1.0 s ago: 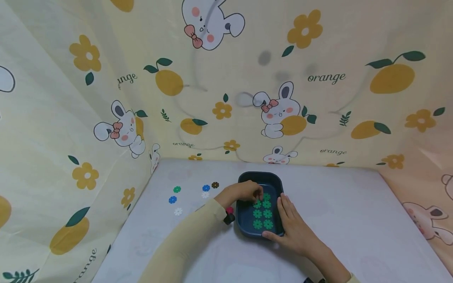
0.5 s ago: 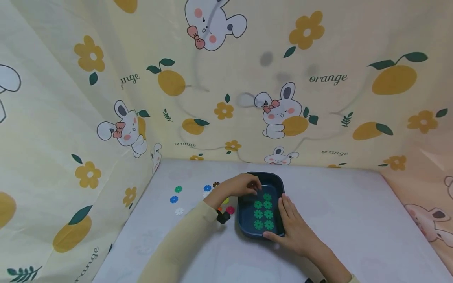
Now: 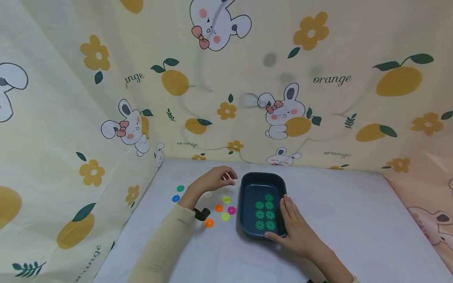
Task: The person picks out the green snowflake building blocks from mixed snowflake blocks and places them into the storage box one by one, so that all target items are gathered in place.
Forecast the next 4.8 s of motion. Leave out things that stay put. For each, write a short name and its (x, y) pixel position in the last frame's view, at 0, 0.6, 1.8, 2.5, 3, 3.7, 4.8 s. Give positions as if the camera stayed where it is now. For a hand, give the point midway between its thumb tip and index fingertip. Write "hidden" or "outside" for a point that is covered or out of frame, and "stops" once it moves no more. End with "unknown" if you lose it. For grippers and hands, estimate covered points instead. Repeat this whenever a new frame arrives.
green snowflake block: (180, 189) hidden (181, 188) (208, 180) (236, 182) (259, 190) (261, 196)
left hand: (239, 181) (202, 180) (185, 188) (211, 180) (240, 180) (264, 188) (265, 193)

